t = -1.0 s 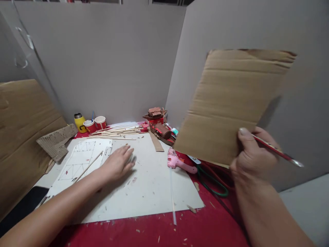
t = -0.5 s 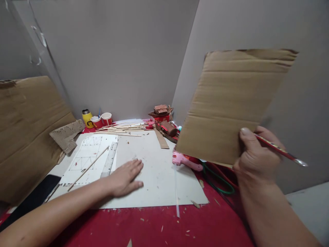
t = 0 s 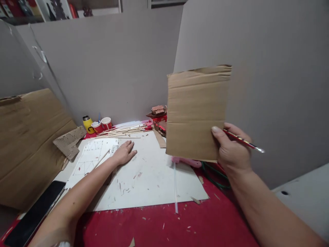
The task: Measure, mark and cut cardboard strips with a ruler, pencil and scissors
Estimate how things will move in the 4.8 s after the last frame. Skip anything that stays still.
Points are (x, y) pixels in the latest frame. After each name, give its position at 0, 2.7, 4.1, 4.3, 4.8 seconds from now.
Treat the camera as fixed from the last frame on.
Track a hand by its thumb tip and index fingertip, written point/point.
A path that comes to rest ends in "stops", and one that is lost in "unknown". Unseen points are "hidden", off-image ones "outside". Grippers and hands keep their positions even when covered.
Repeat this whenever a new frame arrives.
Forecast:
rectangular cardboard piece: (196, 114) (149, 189) (152, 174) stops
red pencil: (243, 141) (185, 162) (178, 167) (179, 167) (178, 164)
right hand: (211, 128)/(213, 124) (167, 173)/(158, 167) (163, 169)/(154, 168) (163, 164)/(153, 166) (162, 164)/(155, 162)

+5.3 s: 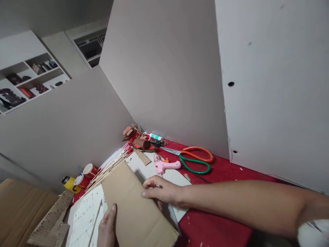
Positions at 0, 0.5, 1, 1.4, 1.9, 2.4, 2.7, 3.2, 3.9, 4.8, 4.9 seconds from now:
red pencil: (155, 185) (155, 183) (153, 199) (155, 202) (155, 202) (156, 202) (156, 198) (156, 196) (157, 199) (160, 215) (162, 216)
wooden stick: (95, 222) (95, 222) (95, 222) (95, 222) (88, 234) outside outside (118, 240) hidden (78, 244) (78, 244)
left hand: (116, 203)/(118, 202) (122, 205)/(122, 199) (124, 208)/(120, 199) (126, 211)/(122, 202) (101, 214)/(100, 212) (100, 212)/(101, 209) (111, 201)/(114, 199) (127, 197)/(126, 192) (97, 209)/(92, 212) (115, 197)/(111, 202) (117, 197)/(113, 201)
right hand: (141, 197)/(145, 194) (143, 187)/(141, 186) (150, 210)/(142, 206) (151, 213)/(143, 210) (150, 212)/(143, 209) (150, 210)/(144, 210) (147, 207)/(143, 204) (148, 204)/(142, 201) (150, 206)/(144, 203) (162, 232)/(147, 219) (160, 227)/(147, 212)

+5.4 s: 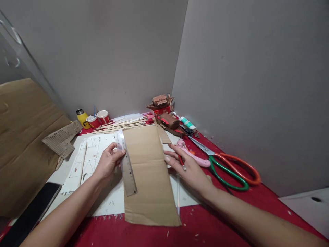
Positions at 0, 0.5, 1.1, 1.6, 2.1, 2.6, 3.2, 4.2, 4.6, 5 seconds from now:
rectangular cardboard piece: (147, 172) (153, 176) (161, 182) (156, 179) (156, 182) (158, 182) (159, 182) (159, 182) (158, 192) (148, 177)
red pencil: (181, 161) (199, 163) (197, 158) (198, 163) (200, 170) (200, 169) (200, 170) (196, 167) (183, 166) (179, 154)
clear plastic ruler: hidden hidden (73, 189) (78, 189) (100, 185) (102, 182) (106, 178) (92, 173) (111, 165) (110, 160)
left hand: (129, 151)/(122, 150) (109, 137)/(108, 142) (122, 149)/(122, 150) (121, 149)/(121, 151) (128, 154)/(128, 153) (130, 153)/(128, 151) (130, 152)/(128, 150) (122, 146)/(124, 142) (128, 152)/(132, 146) (126, 151)/(129, 147)
right hand: (164, 158)/(163, 147) (174, 152)/(170, 147) (174, 154)/(173, 148) (174, 154)/(172, 148) (173, 157)/(170, 149) (175, 157)/(170, 150) (173, 157)/(169, 151) (172, 157)/(167, 152) (162, 160)/(159, 157) (165, 157)/(167, 139)

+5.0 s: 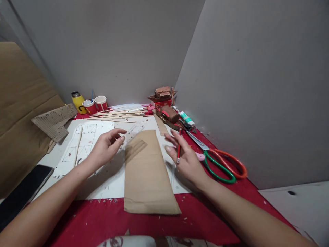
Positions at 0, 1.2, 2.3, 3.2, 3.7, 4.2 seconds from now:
red pencil: (179, 145) hidden (153, 192) (152, 190) (157, 176) (158, 161)
clear plastic ruler: (125, 139) hidden (146, 208) (144, 209) (150, 194) (141, 166)
left hand: (126, 138)/(128, 135) (154, 138)/(153, 127) (156, 128)/(157, 115) (146, 145)/(143, 131) (146, 146)/(143, 133) (141, 144)/(140, 135)

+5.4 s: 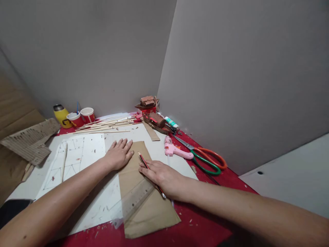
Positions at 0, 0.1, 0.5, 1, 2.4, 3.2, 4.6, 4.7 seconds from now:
red pencil: (152, 176) (152, 171) (176, 144) (165, 148) (188, 148) (220, 147) (202, 145) (203, 144)
clear plastic ruler: (133, 202) (131, 190) (156, 125) (143, 151) (141, 156) stops
pink glue gun: (174, 150) (174, 150) (174, 150) (174, 150) (173, 146) (193, 138) (185, 138) (188, 136)
left hand: (134, 151)/(132, 141) (137, 148)/(134, 138) (151, 151)/(146, 139) (116, 129)/(123, 131) (130, 162)/(130, 155) (132, 163)/(131, 156) (132, 165)/(128, 150) (131, 164)/(128, 150)
right hand: (147, 177)/(138, 173) (148, 177)/(138, 171) (164, 142)/(158, 139) (157, 157)/(153, 145) (181, 150)/(172, 142) (204, 145)/(199, 136) (187, 151)/(184, 136) (188, 148)/(186, 133)

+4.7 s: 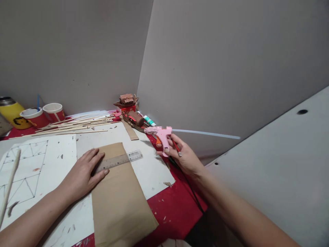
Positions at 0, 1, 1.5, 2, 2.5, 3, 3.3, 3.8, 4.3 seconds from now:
rectangular cardboard piece: (118, 194) (118, 194) (118, 194) (118, 194) (119, 196) (106, 211) (77, 143) (52, 90) (22, 81)
red pencil: (175, 145) (171, 127) (172, 135) (161, 161) (147, 194) (146, 199) (137, 184) (89, 185) (89, 185)
clear plastic ruler: (118, 161) (118, 161) (118, 161) (118, 161) (119, 160) (110, 161) (64, 116) hidden hidden
pink glue gun: (162, 137) (161, 132) (163, 139) (165, 140) (168, 141) stops
left hand: (107, 170)/(104, 154) (106, 169)/(104, 154) (106, 169)/(104, 154) (106, 169)/(105, 154) (105, 165)/(98, 145) (91, 155)/(86, 137) (39, 137)/(28, 124) (3, 117)/outside outside
right hand: (163, 149)/(161, 133) (167, 138)/(160, 133) (170, 145)/(160, 141) unknown

